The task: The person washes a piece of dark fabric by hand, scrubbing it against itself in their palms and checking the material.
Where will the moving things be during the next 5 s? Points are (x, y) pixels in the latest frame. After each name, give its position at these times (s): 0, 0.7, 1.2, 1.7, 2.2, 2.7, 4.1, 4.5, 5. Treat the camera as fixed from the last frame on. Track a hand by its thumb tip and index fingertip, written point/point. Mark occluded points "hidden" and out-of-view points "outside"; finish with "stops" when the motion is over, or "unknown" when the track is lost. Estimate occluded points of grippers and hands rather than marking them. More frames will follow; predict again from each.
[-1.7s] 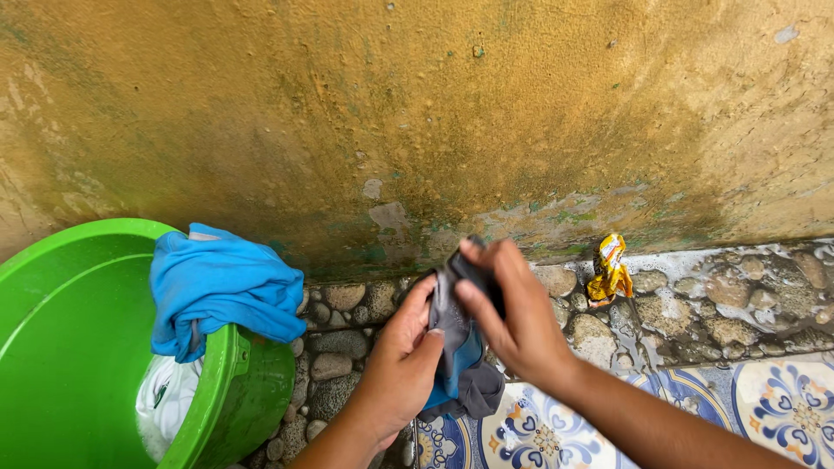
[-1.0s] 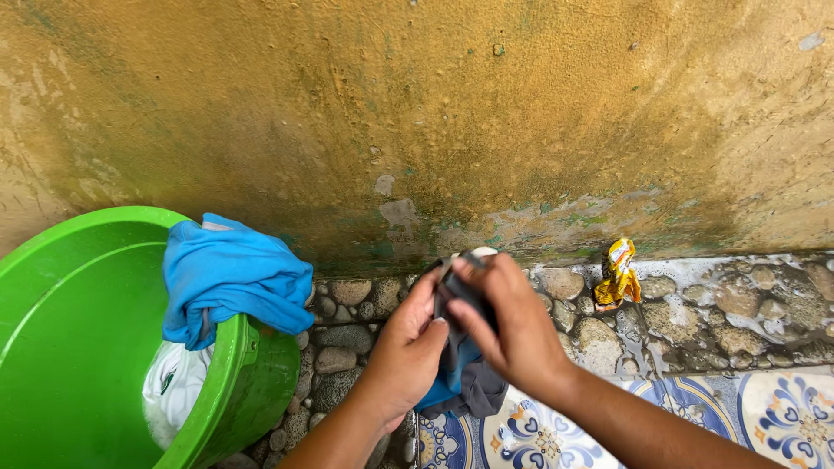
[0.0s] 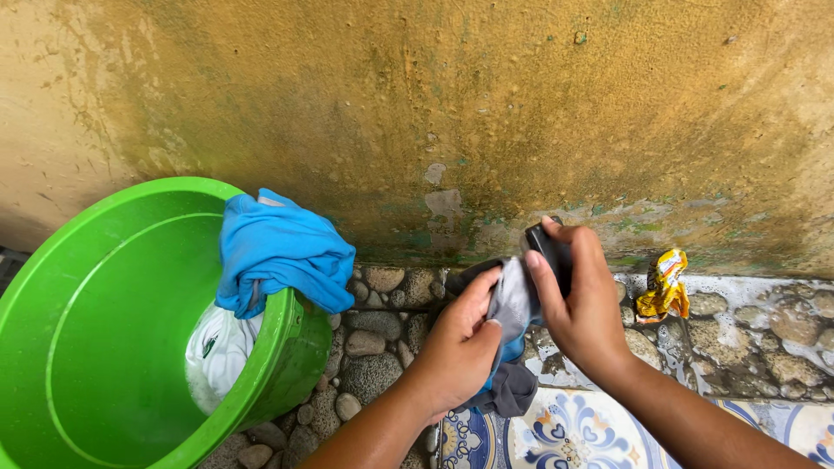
grey and blue garment: (508, 339) (505, 345) (510, 338) (498, 358) (515, 336) (513, 339) (501, 342) stops
black scrub brush: (549, 257) (532, 280) (552, 255) (508, 302) (542, 270) (548, 267) (530, 289) (545, 282) (537, 282)
left hand: (498, 324)/(516, 270) (491, 320)/(504, 267) (500, 323)/(511, 270) (495, 314)/(502, 267) (502, 323)/(511, 274) (502, 319)/(510, 270) (488, 324)/(499, 276) stops
right hand: (531, 254)/(552, 236) (517, 293)/(534, 268) (534, 249)/(553, 235) (493, 318)/(505, 280) (525, 276)/(546, 254) (531, 269)/(551, 251) (513, 293)/(530, 268) (529, 277)/(547, 257) (519, 282)/(540, 262)

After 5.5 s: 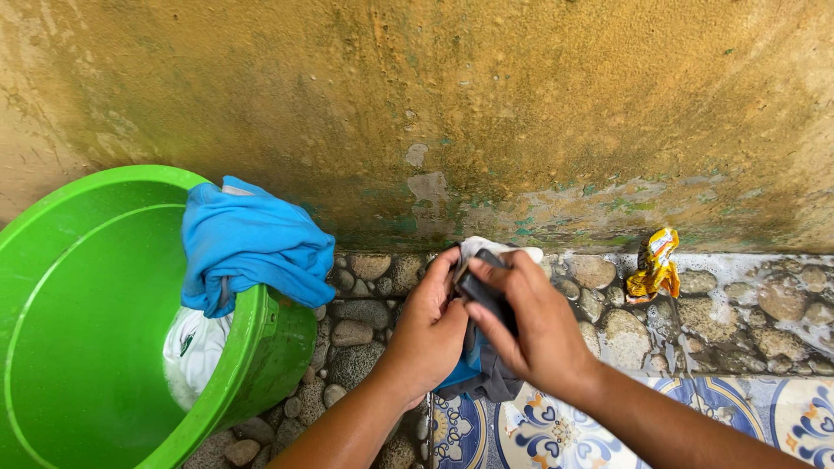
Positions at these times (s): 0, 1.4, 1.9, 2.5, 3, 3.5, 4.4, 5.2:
grey and blue garment: (474, 349) (482, 343) (497, 322) (499, 319) (491, 331) (487, 335) (484, 340) (496, 325)
black scrub brush: (486, 293) (495, 276) (539, 239) (540, 237) (512, 268) (510, 280) (501, 282) (519, 259)
left hand: (466, 298)/(475, 248) (477, 294)/(483, 237) (489, 303)/(499, 244) (489, 300)/(497, 242) (479, 302)/(491, 244) (475, 295)/(483, 243) (476, 296)/(482, 244) (487, 306)/(500, 251)
right hand: (473, 312)/(482, 268) (483, 293)/(503, 255) (520, 235)/(546, 214) (521, 233)/(545, 211) (494, 272)/(516, 246) (495, 298)/(512, 260) (485, 297)/(503, 266) (503, 270)/(525, 242)

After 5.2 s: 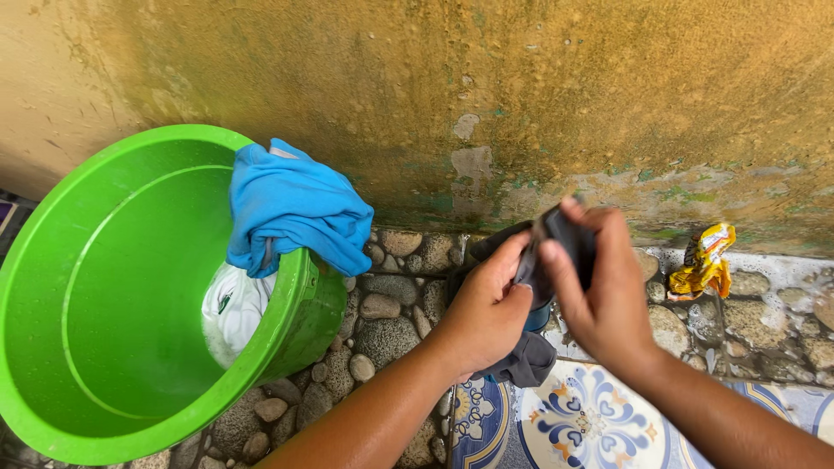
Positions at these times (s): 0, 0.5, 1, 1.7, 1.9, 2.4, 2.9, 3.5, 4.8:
black scrub brush: (568, 240) (594, 221) (570, 253) (582, 233) (559, 260) (593, 215) (565, 239) (553, 258) (580, 248)
left hand: (527, 288)/(545, 232) (533, 286)/(548, 232) (521, 277)/(534, 222) (521, 283)/(531, 230) (517, 280)/(530, 223) (532, 273)/(541, 218) (516, 275)/(529, 222) (519, 270)/(531, 220) (526, 273)/(534, 220)
right hand: (550, 250)/(575, 223) (572, 213)/(598, 196) (555, 263)/(576, 237) (562, 222)/(583, 206) (540, 266)/(564, 242) (575, 207)/(600, 192) (546, 245)/(572, 221) (535, 272)/(555, 236) (561, 256)/(586, 223)

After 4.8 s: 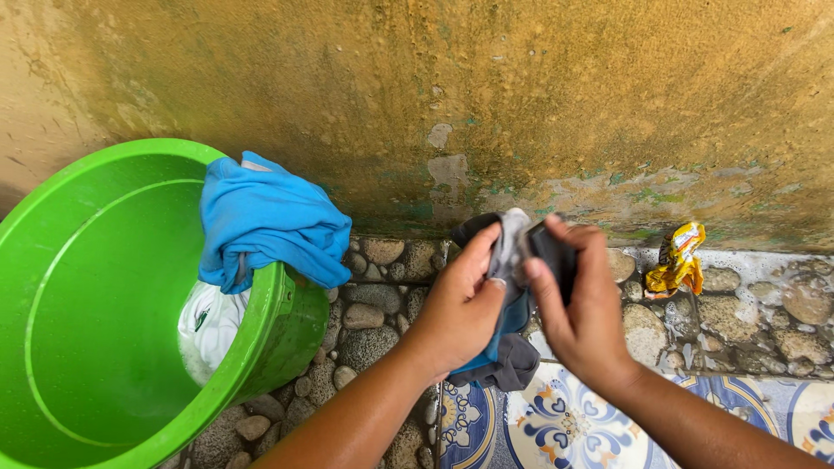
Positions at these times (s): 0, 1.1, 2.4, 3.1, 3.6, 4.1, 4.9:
grey and blue garment: (511, 307) (513, 307) (508, 310) (519, 311) (509, 335) (516, 313) (496, 312)
black scrub brush: (551, 257) (557, 245) (545, 251) (570, 232) (526, 273) (559, 237) (591, 293)
left hand: (501, 282)/(508, 229) (505, 289)/(509, 238) (498, 287)/(509, 234) (510, 292)/(520, 240) (509, 290)/(515, 240) (505, 296)/(515, 249) (467, 283)/(472, 239)
right hand: (533, 265)/(556, 231) (537, 247)/(561, 220) (525, 255)/(548, 225) (551, 230)/(574, 207) (514, 299)/(528, 254) (540, 233)/(566, 213) (599, 253)/(572, 265)

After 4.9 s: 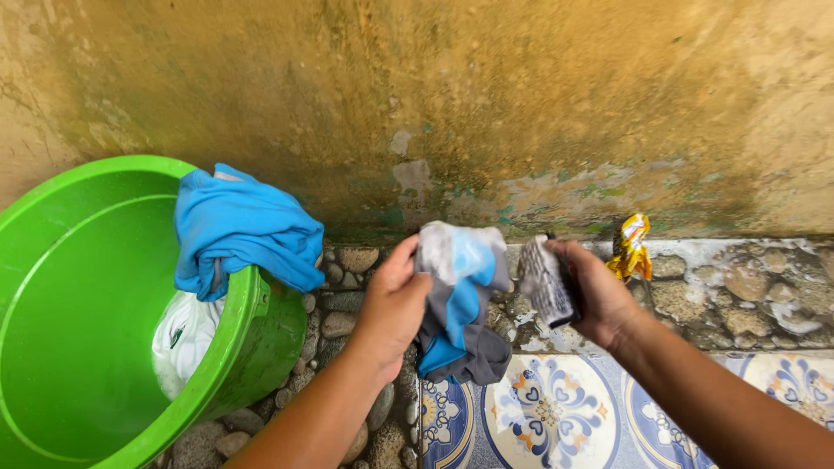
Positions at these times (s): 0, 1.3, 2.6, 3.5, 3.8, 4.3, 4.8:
grey and blue garment: (461, 302) (467, 315) (453, 318) (442, 315) (445, 308) (456, 387) (451, 330)
black scrub brush: (550, 281) (561, 257) (533, 220) (505, 297) (525, 208) (446, 272) (478, 265)
left hand: (432, 277)/(436, 236) (428, 286)/(442, 250) (417, 327)/(450, 260) (418, 332)/(419, 265) (412, 285)/(432, 268) (408, 284)/(446, 279) (413, 298)/(430, 263)
right hand: (554, 244)/(532, 257) (562, 247)/(552, 213) (502, 211)/(539, 192) (467, 253)/(445, 262) (490, 198)/(508, 152) (431, 288)/(436, 201) (492, 215)/(463, 214)

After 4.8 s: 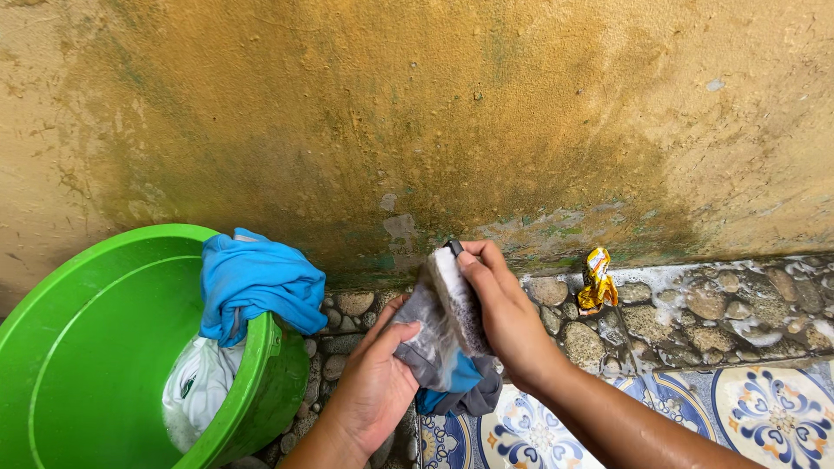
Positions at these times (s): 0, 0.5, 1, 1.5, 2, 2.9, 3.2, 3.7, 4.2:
grey and blue garment: (440, 349) (446, 354) (439, 361) (435, 390) (446, 333) (444, 340) (451, 338) (448, 334) (456, 322)
black scrub brush: (457, 294) (460, 286) (443, 302) (432, 328) (472, 275) (455, 282) (460, 275) (464, 255) (481, 240)
left hand: (409, 324)/(421, 296) (425, 336)/(444, 300) (413, 328)/(432, 298) (403, 307)/(428, 286) (409, 298)/(435, 285) (430, 299)/(439, 273) (450, 321)/(453, 278) (444, 282)/(455, 261) (449, 278)/(459, 256)
right hand: (464, 256)/(443, 256) (438, 290)/(455, 254) (423, 311)/(428, 271) (417, 344)/(422, 303) (453, 270)/(466, 246) (441, 286)/(453, 257) (444, 279)/(461, 263) (447, 255)/(466, 238) (463, 233)/(479, 215)

